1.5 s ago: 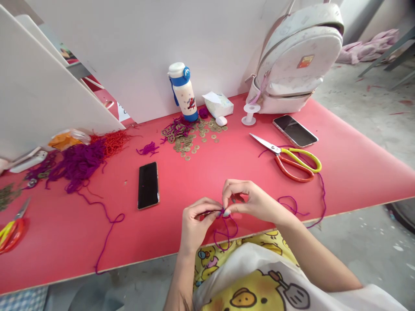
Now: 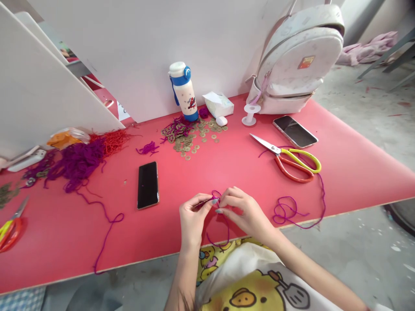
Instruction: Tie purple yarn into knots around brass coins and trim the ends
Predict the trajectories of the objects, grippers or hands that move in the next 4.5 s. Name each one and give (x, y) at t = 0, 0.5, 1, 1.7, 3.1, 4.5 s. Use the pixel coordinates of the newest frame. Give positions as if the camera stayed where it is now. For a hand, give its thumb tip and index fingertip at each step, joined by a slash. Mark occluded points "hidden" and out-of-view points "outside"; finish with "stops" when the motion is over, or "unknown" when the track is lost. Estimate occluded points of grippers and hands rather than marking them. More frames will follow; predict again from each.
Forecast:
purple yarn knotted around brass coins: (216, 200) (215, 199) (206, 189) (201, 181) (196, 183) (215, 202)
left hand: (214, 198)/(215, 200) (213, 199)/(212, 199) (203, 190)/(203, 189) (204, 183)/(202, 182) (197, 176)/(203, 186) (210, 204)/(213, 201)
right hand: (217, 207)/(219, 213) (220, 201)/(210, 189) (224, 176)/(226, 185) (211, 155)/(220, 170) (207, 166)/(208, 172) (214, 191)/(216, 197)

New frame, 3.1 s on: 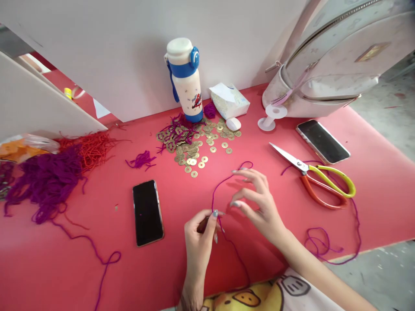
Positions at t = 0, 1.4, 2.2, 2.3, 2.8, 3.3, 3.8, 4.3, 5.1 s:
purple yarn knotted around brass coins: (215, 217) (253, 264) outside outside (242, 246) (239, 240) (258, 244) (263, 251) (259, 253)
left hand: (216, 210)/(221, 217) (249, 270)/(254, 267) outside outside (239, 240)/(240, 241) (236, 237)/(239, 237) (249, 240)/(254, 239) (255, 245)/(258, 244) (251, 247)/(259, 251)
right hand: (232, 200)/(231, 204) (250, 246)/(252, 252) (334, 214)/(332, 229) (349, 202)/(337, 216) (263, 271)/(243, 249) (250, 261)/(246, 269) (273, 233)/(265, 241) (291, 250)/(277, 257) (262, 256)/(261, 250)

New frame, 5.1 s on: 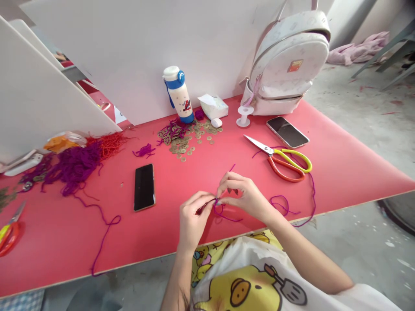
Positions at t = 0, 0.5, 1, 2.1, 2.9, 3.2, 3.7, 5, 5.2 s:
purple yarn knotted around brass coins: (216, 201) (211, 203) (208, 205) (209, 203) (215, 196) (218, 197) (220, 204) (214, 221) (214, 220)
left hand: (212, 199)/(218, 202) (207, 200)/(213, 204) (205, 201)/(211, 205) (206, 201)/(211, 203) (214, 193)/(216, 192) (221, 198)/(221, 195) (222, 203)/(221, 202) (216, 215)/(209, 220) (216, 218)/(217, 214)
right hand: (214, 198)/(218, 199) (217, 215)/(220, 212) (213, 200)/(212, 203) (271, 155)/(269, 173) (217, 200)/(220, 206) (218, 204)/(223, 209) (218, 221)/(224, 225) (248, 219)/(251, 237) (239, 210)/(247, 227)

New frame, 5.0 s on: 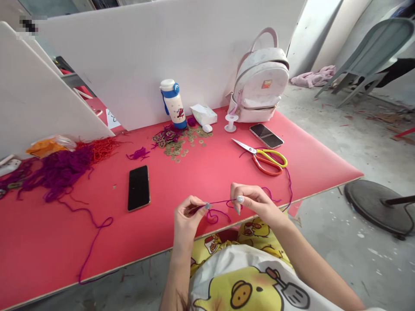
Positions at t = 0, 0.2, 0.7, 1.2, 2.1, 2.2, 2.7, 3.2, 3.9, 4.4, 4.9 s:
purple yarn knotted around brass coins: (209, 206) (209, 206) (199, 186) (197, 182) (202, 192) (204, 196) (189, 186) (195, 185) (203, 187) stops
left hand: (210, 204)/(204, 209) (210, 208)/(210, 204) (199, 183)/(200, 190) (193, 183)/(196, 186) (200, 191)/(203, 196) (201, 196)/(205, 202) (189, 181)/(189, 187) (194, 181)/(195, 185) (199, 188)/(205, 189) stops
right hand: (236, 196)/(240, 215) (229, 190)/(236, 207) (210, 180)/(210, 180) (204, 181)/(200, 186) (204, 172)/(213, 186) (206, 169)/(218, 182) (222, 169)/(218, 171) (197, 196)/(194, 195) (209, 177)/(208, 184) (204, 182)/(202, 185) (203, 186)/(205, 188)

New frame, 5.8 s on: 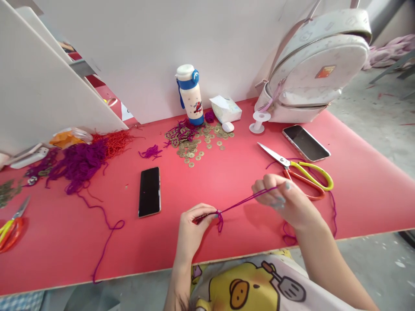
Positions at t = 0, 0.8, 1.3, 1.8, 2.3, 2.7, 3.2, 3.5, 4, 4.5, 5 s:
purple yarn knotted around brass coins: (218, 213) (217, 206) (220, 213) (222, 220) (219, 211) (218, 208) (229, 221) (218, 216) (230, 232) (212, 211) (210, 207)
left hand: (215, 212)/(219, 216) (217, 206)/(217, 207) (221, 214)/(219, 214) (222, 218)/(219, 217) (218, 209)/(218, 209) (216, 202)/(217, 209) (228, 220)/(229, 225) (215, 211)/(217, 216) (230, 231)/(228, 237) (211, 206)/(208, 212) (210, 200)/(211, 207)
right hand: (283, 181)/(282, 200) (222, 215)/(218, 219) (232, 209)/(219, 206) (249, 192)/(251, 212) (241, 187)/(236, 187) (219, 210)/(217, 213) (229, 206)/(227, 212) (221, 214)/(222, 222) (239, 198)/(250, 214) (251, 185)/(248, 188) (213, 219)/(211, 221)

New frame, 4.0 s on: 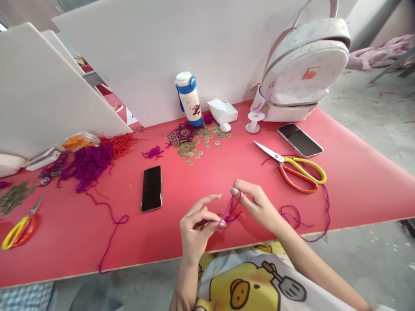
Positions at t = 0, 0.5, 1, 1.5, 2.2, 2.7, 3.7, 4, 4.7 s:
purple yarn knotted around brass coins: (224, 219) (208, 201) (207, 199) (217, 199) (219, 204) (218, 207) (218, 203) (214, 197) (214, 200)
left hand: (224, 218)/(222, 224) (206, 196)/(204, 203) (206, 193)/(207, 199) (211, 199)/(216, 199) (214, 205)/(220, 207) (215, 206)/(220, 208) (219, 203)/(222, 206) (213, 198)/(213, 198) (214, 200)/(212, 200)
right hand: (232, 188)/(243, 204) (245, 179)/(242, 181) (210, 210)/(208, 212) (223, 193)/(224, 200) (224, 198)/(222, 202) (218, 203)/(221, 205) (274, 170)/(271, 187) (235, 185)/(230, 182) (220, 206)/(217, 212)

